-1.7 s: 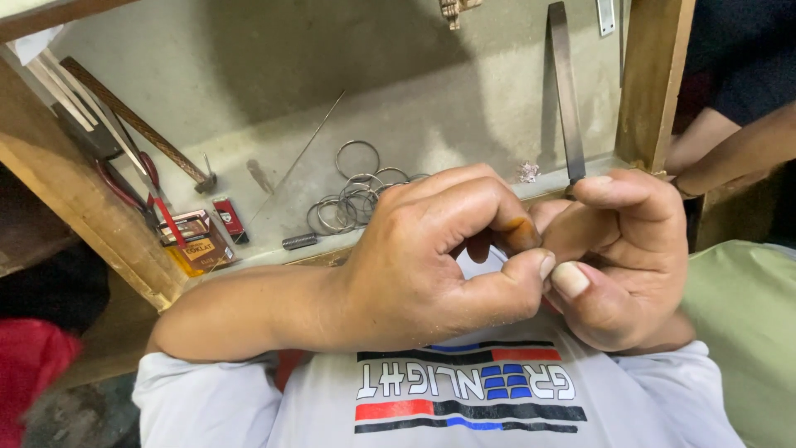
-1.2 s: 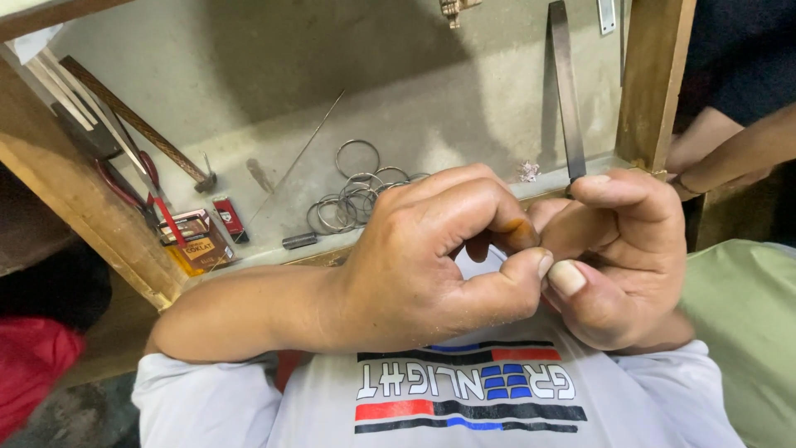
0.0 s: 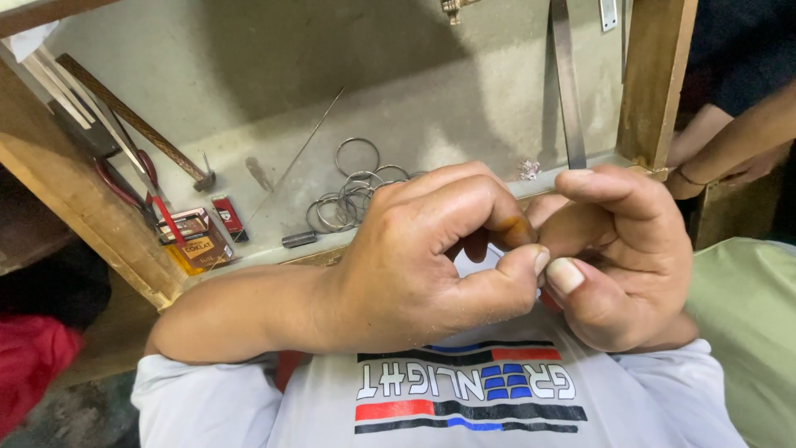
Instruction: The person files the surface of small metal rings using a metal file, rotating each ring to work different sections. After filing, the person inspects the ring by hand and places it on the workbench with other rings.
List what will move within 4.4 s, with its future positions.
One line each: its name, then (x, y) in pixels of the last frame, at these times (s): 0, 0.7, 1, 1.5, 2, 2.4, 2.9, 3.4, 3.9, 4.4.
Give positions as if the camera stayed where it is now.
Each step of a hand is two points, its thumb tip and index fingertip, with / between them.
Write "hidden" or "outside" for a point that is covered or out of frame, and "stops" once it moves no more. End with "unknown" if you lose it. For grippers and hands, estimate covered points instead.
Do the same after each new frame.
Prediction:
right hand: (561, 266)/(573, 181) (558, 272)/(568, 180) (572, 270)/(565, 177) (565, 264)/(572, 178) (558, 269)/(568, 188) (562, 273)/(573, 192) (559, 271)/(572, 200) (559, 267)/(567, 190) (556, 270)/(562, 184) (565, 263)/(558, 182)

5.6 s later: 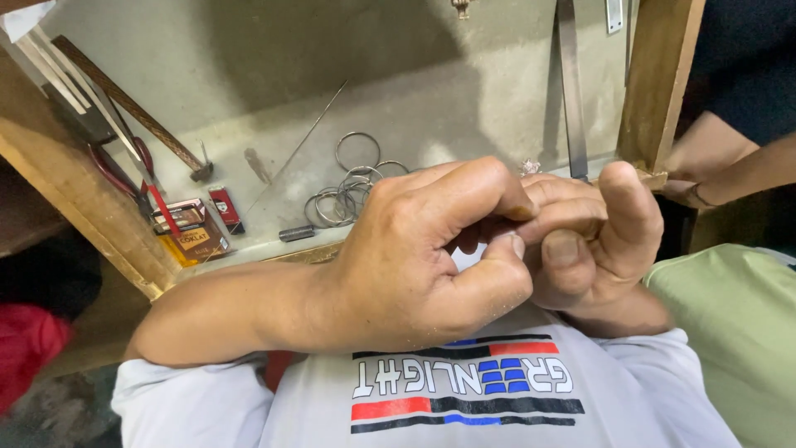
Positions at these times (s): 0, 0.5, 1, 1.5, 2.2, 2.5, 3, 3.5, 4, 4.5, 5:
left hand: (503, 242)/(509, 225) (497, 247)/(507, 227) (497, 256)/(504, 236) (499, 256)/(497, 231) (497, 253)/(482, 234) (500, 254)/(487, 234) (496, 254)/(484, 234) (496, 250)/(485, 231) (499, 249)/(495, 231) (498, 250)/(493, 229) (510, 241)/(481, 230)
right hand: (559, 245)/(635, 176) (545, 257)/(611, 205) (524, 256)/(520, 243) (532, 264)/(575, 221) (532, 252)/(593, 211) (525, 248)/(592, 209) (527, 248)/(593, 207) (547, 259)/(593, 194) (546, 258)/(584, 193) (543, 259)/(582, 199) (550, 254)/(588, 174)

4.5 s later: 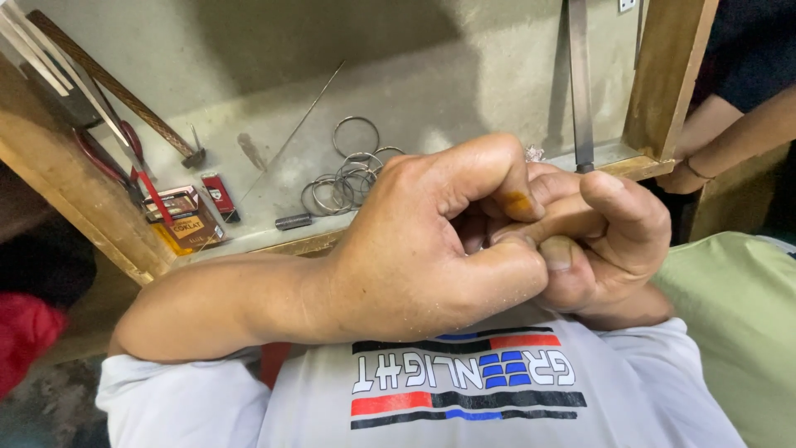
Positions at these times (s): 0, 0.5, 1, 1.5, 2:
left hand: (510, 244)/(506, 222) (523, 235)/(492, 223) (527, 244)/(560, 199) (514, 256)/(566, 241) (525, 253)/(556, 236)
right hand: (557, 253)/(605, 190) (564, 247)/(611, 163) (585, 240)/(640, 133) (596, 247)/(656, 132) (597, 241)/(658, 130)

